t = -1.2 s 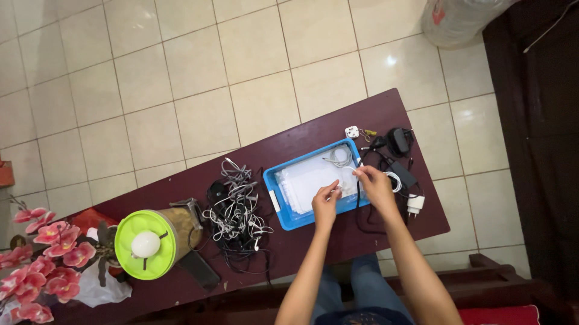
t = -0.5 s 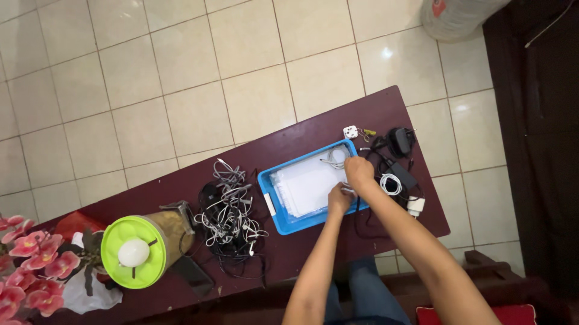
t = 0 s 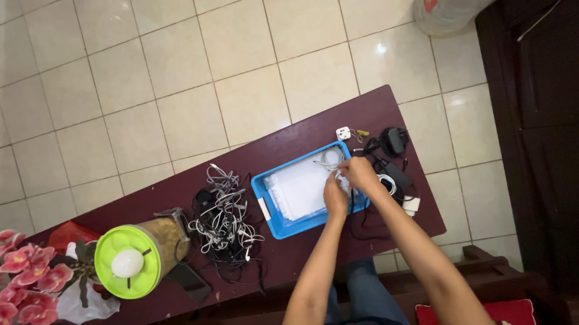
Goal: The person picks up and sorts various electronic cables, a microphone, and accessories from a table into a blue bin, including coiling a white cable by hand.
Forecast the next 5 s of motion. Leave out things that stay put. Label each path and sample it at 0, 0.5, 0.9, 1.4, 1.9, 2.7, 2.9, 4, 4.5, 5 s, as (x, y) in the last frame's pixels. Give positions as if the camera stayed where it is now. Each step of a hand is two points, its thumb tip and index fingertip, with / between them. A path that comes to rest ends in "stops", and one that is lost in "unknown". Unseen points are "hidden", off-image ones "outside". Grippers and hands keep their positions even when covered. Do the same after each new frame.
black power adapter with wrapped cord: (394, 141) (394, 141) (394, 141) (394, 141) (391, 142) (396, 139) (389, 145) (311, 189) (337, 190) (337, 187)
left hand: (338, 182)/(334, 171) (333, 179)/(334, 176) (337, 185)/(336, 173) (370, 173)/(374, 158) (376, 160)/(374, 148) (369, 159)/(367, 150) (361, 156)/(368, 153) (307, 185)/(304, 175) (333, 185)/(329, 176) (335, 186)/(329, 177)
right hand: (343, 170)/(340, 167) (357, 167)/(352, 162) (383, 165)/(377, 161) (413, 159)/(425, 148) (380, 152)/(410, 136) (388, 149)/(407, 136) (387, 155)/(403, 141) (312, 204)/(325, 181) (335, 207)/(353, 188) (334, 209)/(349, 191)

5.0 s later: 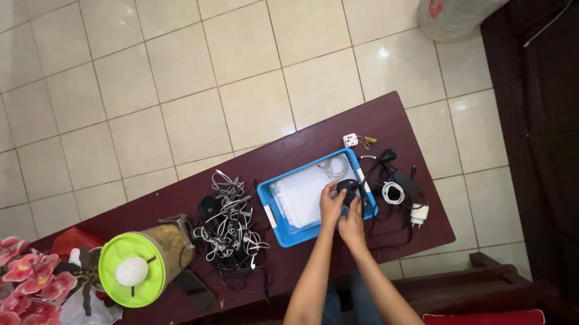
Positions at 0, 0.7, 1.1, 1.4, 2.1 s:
left hand: (345, 190)/(338, 181) (344, 189)/(335, 180) (341, 192)/(336, 180) (363, 196)/(360, 183) (365, 196)/(367, 181)
right hand: (343, 213)/(358, 195) (347, 215)/(357, 195) (363, 217)/(360, 200) (404, 208)/(404, 200) (417, 194)/(413, 191)

